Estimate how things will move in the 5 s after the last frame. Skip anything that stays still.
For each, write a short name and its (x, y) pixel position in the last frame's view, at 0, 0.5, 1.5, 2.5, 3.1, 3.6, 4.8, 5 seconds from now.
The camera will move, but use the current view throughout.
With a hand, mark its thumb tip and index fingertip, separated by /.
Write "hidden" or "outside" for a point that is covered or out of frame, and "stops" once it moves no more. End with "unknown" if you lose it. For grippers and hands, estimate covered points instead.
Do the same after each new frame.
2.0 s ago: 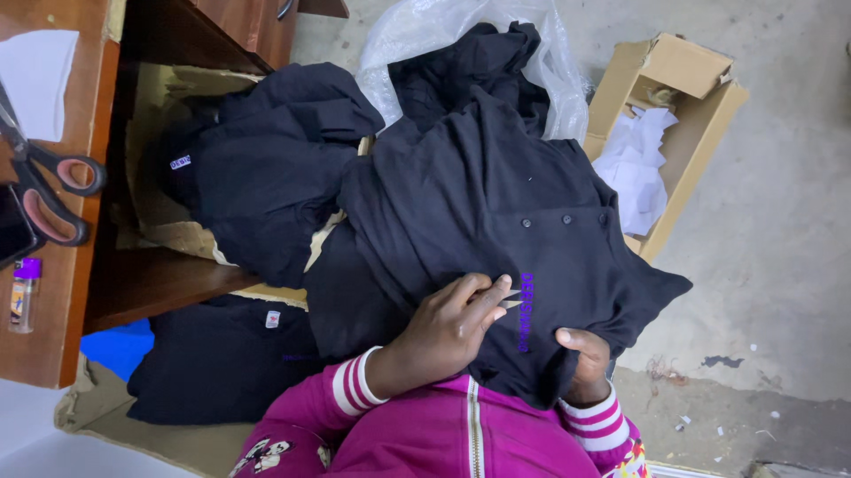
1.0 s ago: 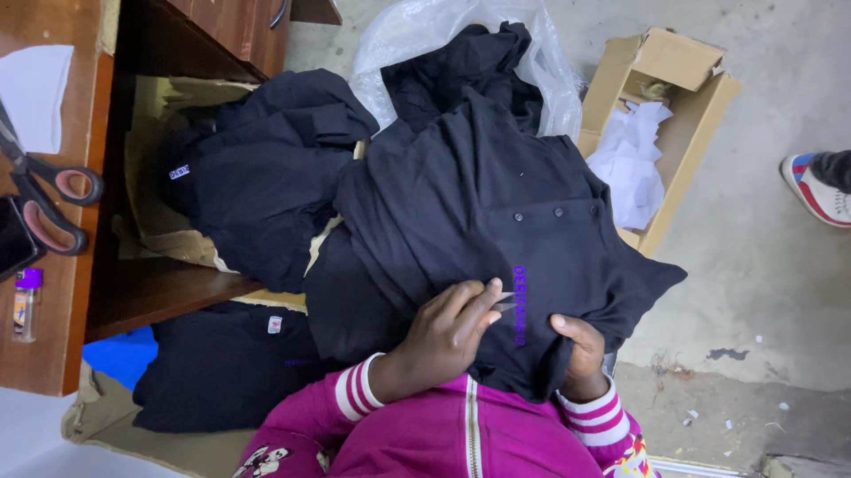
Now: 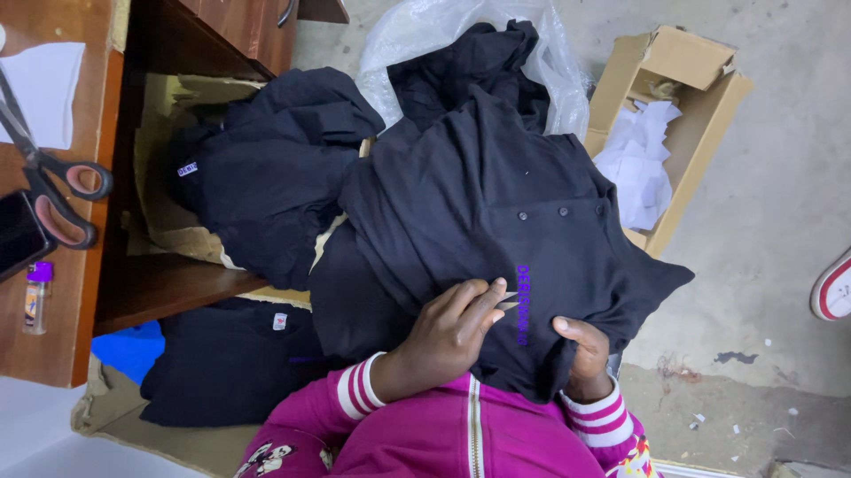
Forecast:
right hand: (562, 339)/(540, 320) (562, 344)/(541, 328) (561, 336)/(543, 330) (560, 331)/(539, 328) (558, 334)/(538, 328) (568, 329)/(552, 325) (576, 312)/(563, 307) (567, 314)/(553, 309)

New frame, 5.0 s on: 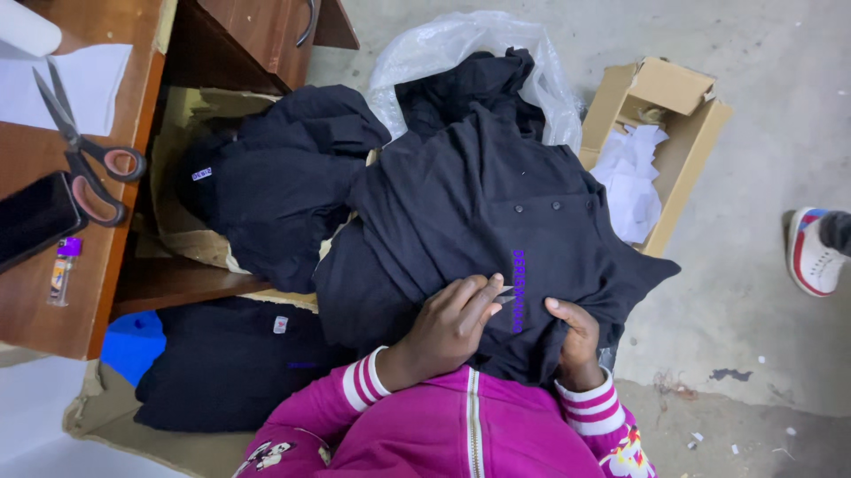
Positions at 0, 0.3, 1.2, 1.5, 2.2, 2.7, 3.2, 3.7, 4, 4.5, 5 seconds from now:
small thread snips: (499, 295) (497, 296) (502, 295) (500, 294) (495, 306) (498, 303) (497, 314) stops
left hand: (504, 311)/(507, 285) (502, 312)/(507, 287) (503, 308)/(512, 287) (503, 309)/(509, 288) (500, 324)/(504, 300) (498, 318)/(508, 298) (501, 331)/(504, 304) (501, 333)/(504, 308) (497, 333)/(506, 306) (498, 331)/(508, 308) (500, 325)/(508, 310)
right hand: (561, 316)/(548, 311) (566, 313)/(553, 309) (565, 310)/(548, 302) (571, 306)/(555, 301) (574, 301)/(563, 300) (573, 302)/(561, 298) (566, 306)/(557, 303) (568, 304)/(556, 297) (571, 308)/(559, 301) (569, 310)/(559, 303) (572, 314)/(559, 308)

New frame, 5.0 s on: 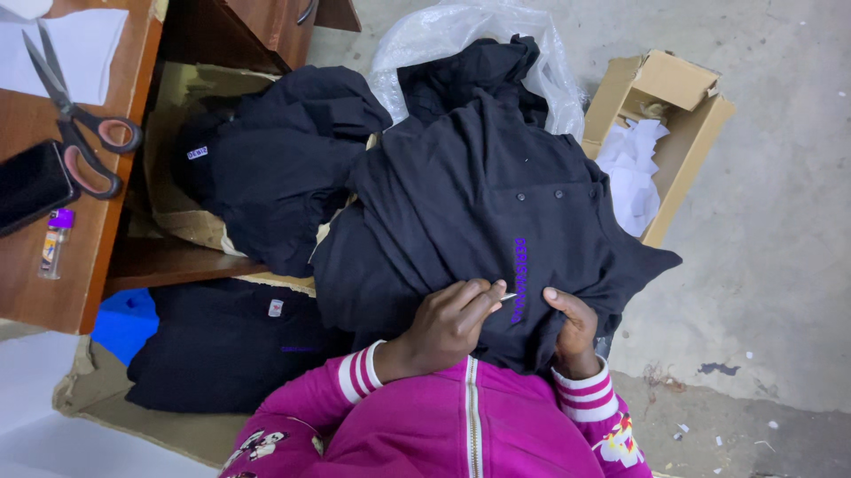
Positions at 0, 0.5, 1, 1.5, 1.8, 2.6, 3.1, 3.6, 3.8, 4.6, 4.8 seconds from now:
small thread snips: (501, 299) (476, 277) (473, 283) (492, 320) (492, 321) (495, 319) (499, 319) (494, 326) (495, 326) stops
left hand: (503, 309)/(511, 295) (475, 295)/(483, 264) (475, 300)/(494, 256) (489, 342)/(497, 320) (486, 339)/(495, 320) (487, 336)/(500, 319) (492, 334)/(501, 321) (489, 344)/(500, 326) (491, 344)/(500, 325) (492, 335)/(503, 328) (493, 335)/(504, 324)
right hand: (571, 303)/(557, 298) (566, 305)/(555, 301) (545, 314)/(538, 308) (544, 352)/(542, 340) (544, 358)/(543, 343) (543, 355)/(540, 343) (556, 357)/(550, 345) (558, 352)/(548, 351) (561, 351)/(551, 353) (557, 348)/(547, 337) (563, 350)/(551, 339)

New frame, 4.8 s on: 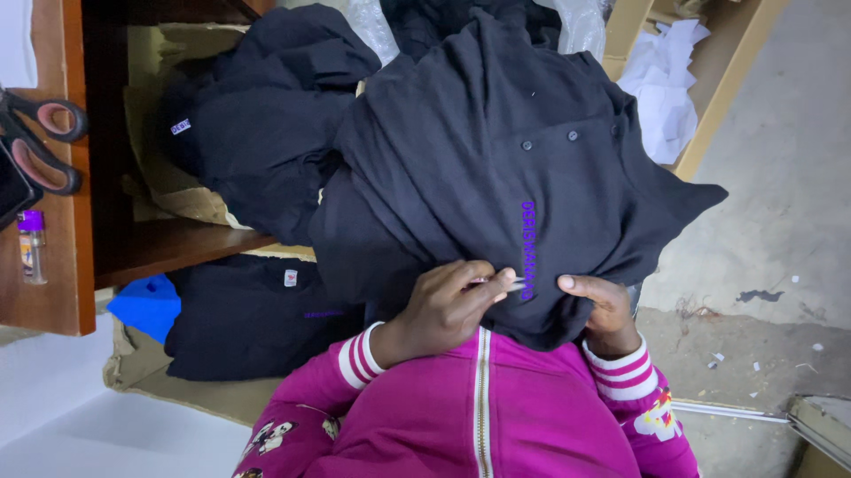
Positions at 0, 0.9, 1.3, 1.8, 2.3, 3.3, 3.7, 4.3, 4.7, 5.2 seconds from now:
small thread snips: (511, 284) (507, 292) (509, 291) (503, 300) (422, 117) hidden hidden hidden (427, 140) (497, 250)
black polo shirt with purple embroidery: (501, 175) (494, 175) (492, 178) (490, 185) (371, 313) (371, 313) (371, 313) hidden hidden hidden
black polo shirt with purple embroidery: (459, 13) (459, 13) (459, 13) (459, 13) (459, 13) outside (471, 107) (461, 130) (426, 132) (458, 122)
left hand: (504, 299)/(515, 286) (504, 314)/(513, 292) (503, 309)/(516, 294) (517, 353)/(540, 321) (426, 138)/(439, 139) (464, 131)/(511, 123) (499, 302)/(509, 313) (501, 280)/(524, 291) (443, 152)/(442, 147) (494, 275)/(481, 273)
right hand: (587, 298)/(573, 287) (564, 293)/(561, 285) (575, 289)/(565, 286) (562, 305)/(578, 309) (650, 324)/(652, 344) (568, 164)/(513, 165) (608, 200)/(614, 177) (589, 197)/(629, 159) (522, 172)/(515, 158) (579, 163)/(552, 153)

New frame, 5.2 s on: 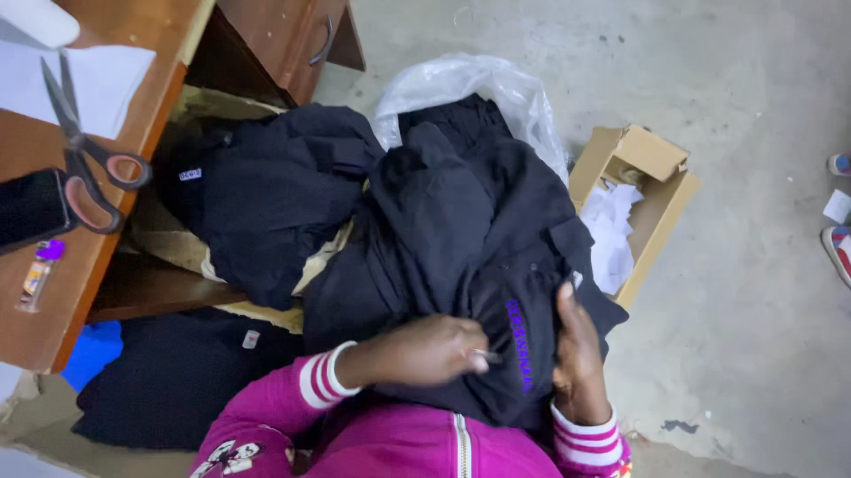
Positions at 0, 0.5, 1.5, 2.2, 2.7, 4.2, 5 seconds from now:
small thread snips: (487, 356) (508, 332) (525, 342) (526, 341) (520, 352) (519, 364) (518, 364)
black polo shirt with purple embroidery: (479, 252) (492, 259) (496, 263) stops
left hand: (482, 378)/(469, 373) (508, 356)/(521, 312) (522, 359)/(530, 335) (521, 354)/(533, 337) (514, 368)/(527, 343) (514, 383)/(526, 359) (512, 379)/(523, 360)
right hand: (559, 297)/(536, 282) (552, 330)/(564, 295) (552, 350)/(565, 313) (553, 346)/(568, 307) (557, 347)/(562, 312) (548, 354)/(559, 320) (543, 356)/(558, 324)

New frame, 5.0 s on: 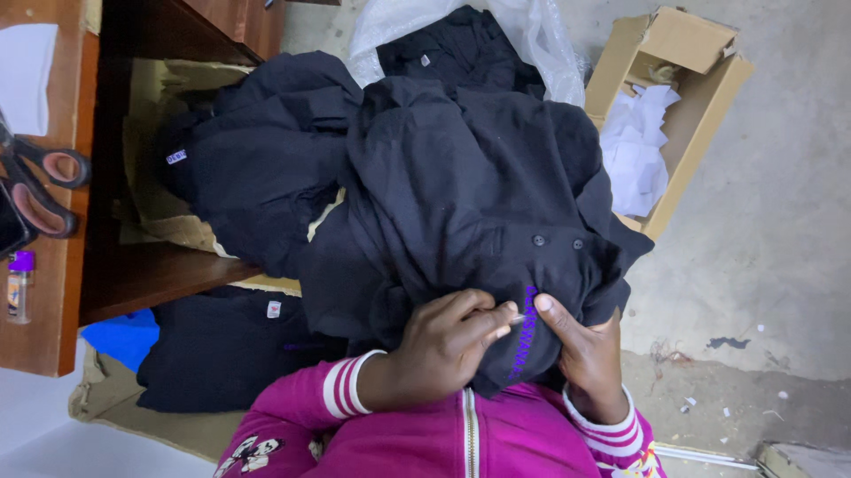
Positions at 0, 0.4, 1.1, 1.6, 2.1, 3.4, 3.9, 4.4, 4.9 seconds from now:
small thread snips: (511, 319) (511, 318) (507, 329) (512, 325) (505, 340) (503, 346) (504, 345) (505, 343) (502, 352)
left hand: (506, 335)/(515, 314) (507, 335)/(515, 314) (504, 349)/(514, 321) (505, 340)/(519, 324) (502, 358)/(513, 333) (502, 363)/(509, 337) (498, 363)/(511, 340) (502, 355)/(511, 344) (500, 368)/(508, 346)
right hand: (543, 304)/(560, 265) (545, 301)/(559, 260) (545, 302)/(558, 261) (546, 304)/(562, 261) (547, 304)/(554, 264) (557, 303)/(556, 264) (552, 338)/(569, 298) (543, 346)/(564, 296) (540, 347)/(573, 293)

